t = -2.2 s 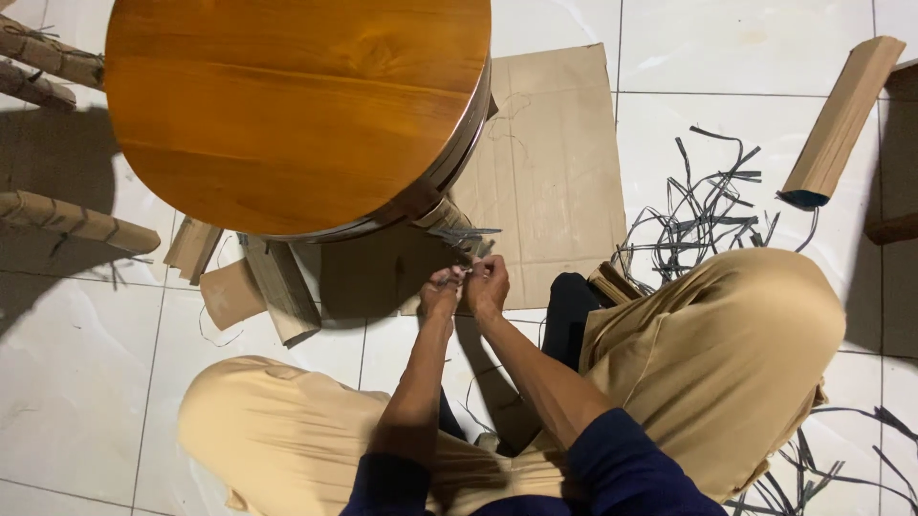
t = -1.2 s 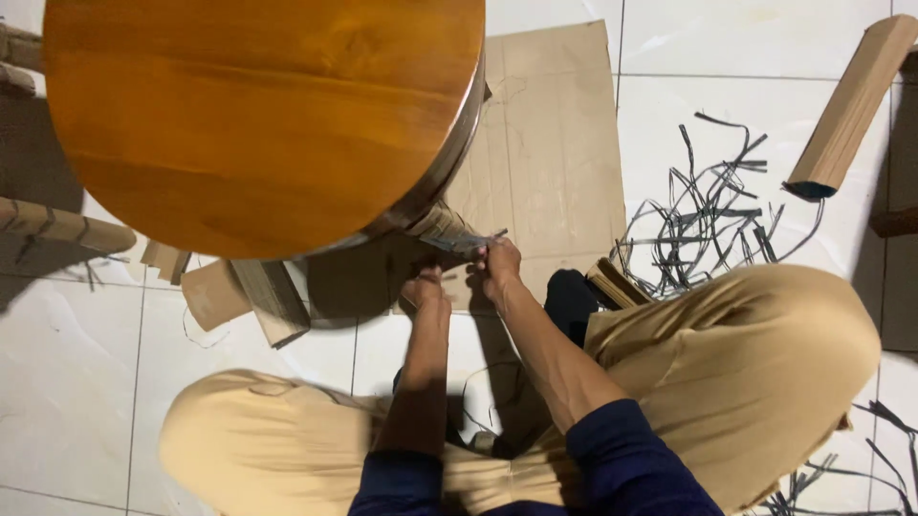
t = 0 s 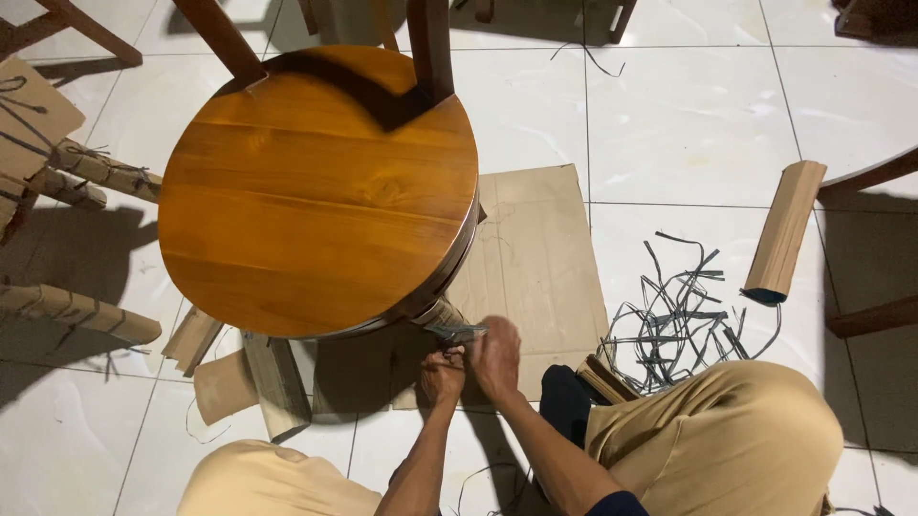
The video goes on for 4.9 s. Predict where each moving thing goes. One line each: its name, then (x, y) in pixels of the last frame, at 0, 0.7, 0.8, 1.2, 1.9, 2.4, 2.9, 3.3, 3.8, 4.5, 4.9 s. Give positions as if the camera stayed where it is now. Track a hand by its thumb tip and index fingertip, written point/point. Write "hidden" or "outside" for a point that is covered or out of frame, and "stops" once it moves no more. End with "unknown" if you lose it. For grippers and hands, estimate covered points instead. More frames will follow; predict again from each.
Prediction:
left hand: (452, 354)/(449, 365) (457, 346)/(449, 352) (456, 347)/(453, 356) (456, 352)/(446, 353) (461, 348)/(453, 354) (461, 347)/(453, 353) (460, 339)/(458, 350) (451, 338)/(444, 351) (453, 342)/(447, 356) (453, 335)/(444, 340) (452, 333)/(451, 339)
right hand: (483, 340)/(484, 326) (469, 343)/(462, 353) (467, 345)/(459, 352) (467, 347)/(461, 353) (469, 346)/(469, 346) (480, 347)/(477, 350) (469, 350)/(469, 356) (475, 346)/(474, 348) (478, 337)/(469, 350) (470, 343)/(463, 350) (464, 342)/(460, 349)

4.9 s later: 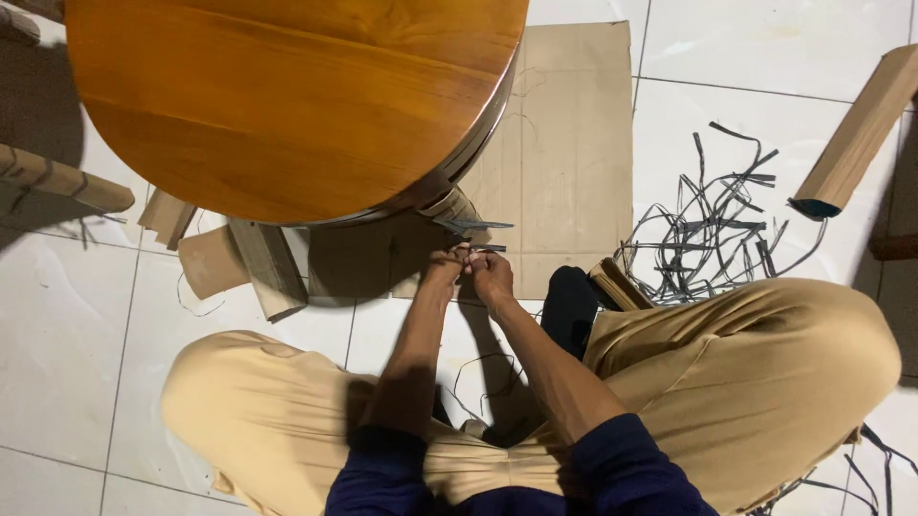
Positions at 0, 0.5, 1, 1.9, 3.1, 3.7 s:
wooden chair with round seat: (294, 83) (294, 83) (294, 83) (294, 83) (294, 83) (308, 38)
black plastic tie strap: (472, 251) (467, 251) (464, 253) (460, 248) (498, 259) (498, 259)
left hand: (458, 244)/(456, 251) (452, 256)/(454, 266) (452, 259)/(453, 269) (438, 260)/(436, 265) (128, 148)/(159, 147) (192, 231)/(199, 203)
right hand: (471, 255)/(466, 262) (470, 256)/(472, 258) (467, 247)/(467, 250) (476, 240)/(473, 253) outside (521, 96)/(517, 81)

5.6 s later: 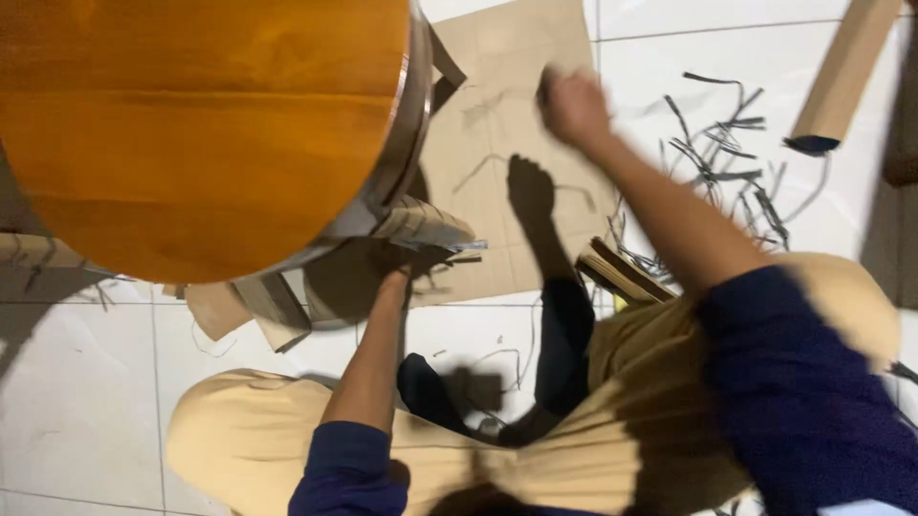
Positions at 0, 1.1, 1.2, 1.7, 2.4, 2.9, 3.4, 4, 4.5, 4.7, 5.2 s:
black plastic tie strap: (462, 259) (445, 254) (441, 263) (439, 270) (434, 275) (437, 254) (441, 254) (435, 251) (433, 254) (431, 256) (441, 255)
left hand: (371, 268)/(370, 253) (447, 252)/(441, 257) (447, 255)/(444, 255) (450, 263)/(451, 259) (453, 259)/(451, 259) (449, 255)/(450, 252) (453, 258)/(451, 256) (448, 258)/(448, 260) (445, 262)/(447, 263) (446, 261)/(449, 261) (442, 266)/(444, 268)
right hand: (545, 92)/(549, 94) (463, 264)/(458, 270) (456, 276)/(452, 280) (452, 271)/(454, 278) (447, 294)/(446, 302) (460, 242)/(456, 249) (459, 236)/(461, 238) (446, 246)/(444, 251) (449, 250)/(453, 251) (449, 250)/(450, 252) (461, 249)/(461, 252)

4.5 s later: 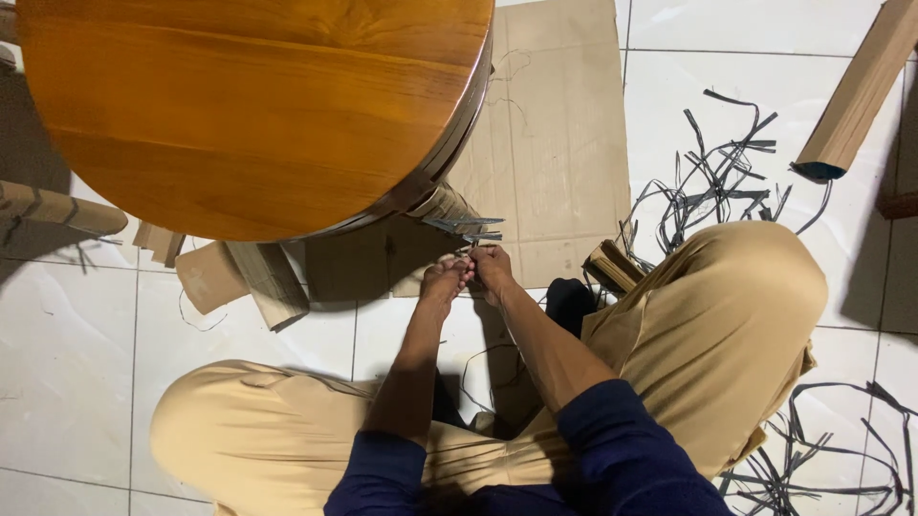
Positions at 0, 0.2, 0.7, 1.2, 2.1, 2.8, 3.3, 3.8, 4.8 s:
black plastic tie strap: (468, 252) (467, 253) (475, 253) (479, 245) (481, 238) (468, 251) stops
left hand: (467, 263)/(467, 263) (467, 261)/(470, 261) (461, 266)/(463, 268) (427, 260)/(433, 278) (448, 256)/(449, 264) (447, 254)/(446, 265) (449, 257)/(449, 269) (448, 252)/(452, 260) (460, 258)/(454, 260)
right hand: (471, 251)/(475, 252) (473, 250)/(473, 253) (484, 250)/(484, 254) (502, 224)/(498, 230) (512, 235)/(517, 221) (477, 247)/(473, 248) (478, 246)/(472, 252) (470, 252)/(465, 254) (479, 247)/(476, 252)

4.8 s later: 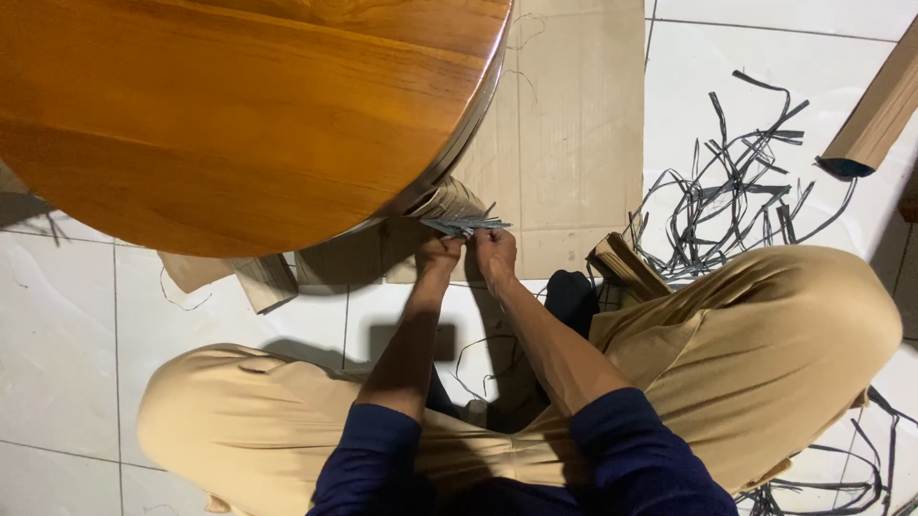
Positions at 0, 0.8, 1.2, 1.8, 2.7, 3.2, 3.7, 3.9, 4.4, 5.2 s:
wooden chair with round seat: (247, 97) (247, 97) (247, 97) (180, 51) (319, 18) (287, 79) (332, 139) (315, 88) (219, 68) (249, 46)
left hand: (459, 240)/(453, 241) (453, 244)/(448, 254) (376, 208)/(332, 205) (114, 198)/(138, 172) (135, 100)/(165, 84) (41, 54)/(111, 38) (271, 255)/(272, 216) (228, 212)/(241, 184) (43, 173)/(90, 114) (331, 283)/(323, 263)
right hand: (479, 231)/(476, 235) (499, 224)/(491, 225) (579, 52)/(564, 64) outside (588, 119)/(599, 130) (363, 295)/(446, 239) (608, 89)/outside (510, 64)/outside (314, 238)/(342, 175) (486, 484)/(471, 444)

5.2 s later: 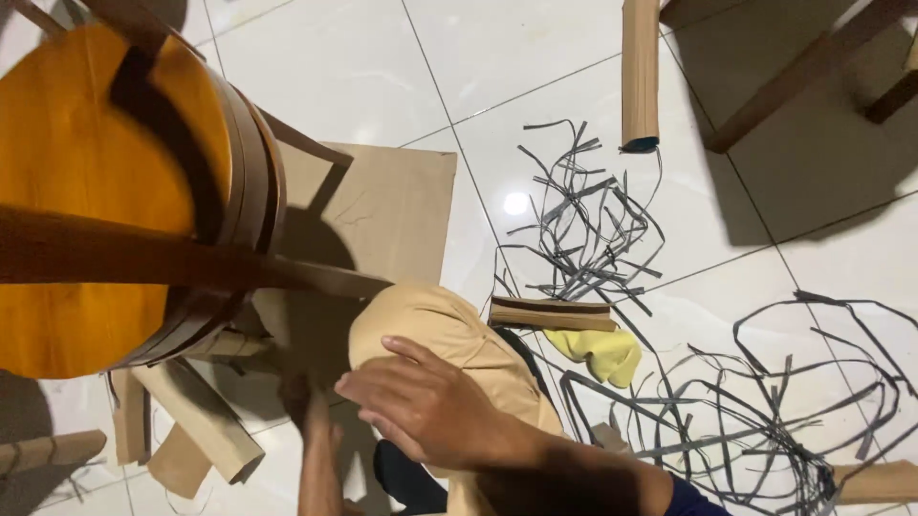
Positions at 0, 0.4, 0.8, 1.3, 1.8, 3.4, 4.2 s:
folded cardboard sleeve with blue lining: (640, 72) (640, 72) (640, 72) (640, 72) (679, 86) (365, 310) (382, 279)
left hand: (295, 374)/(291, 365) (356, 380)/(344, 365) (366, 386)/(357, 364) (369, 409)/(364, 399) (421, 400)/(414, 386) (392, 325)/(366, 299) (365, 316)/(371, 303)
right hand: (365, 414)/(344, 387) (384, 423)/(365, 400) (502, 300)/(492, 283) (672, 175)/(658, 190) (696, 161)/(699, 170) (385, 279)/(367, 276) (381, 244)/(373, 238)

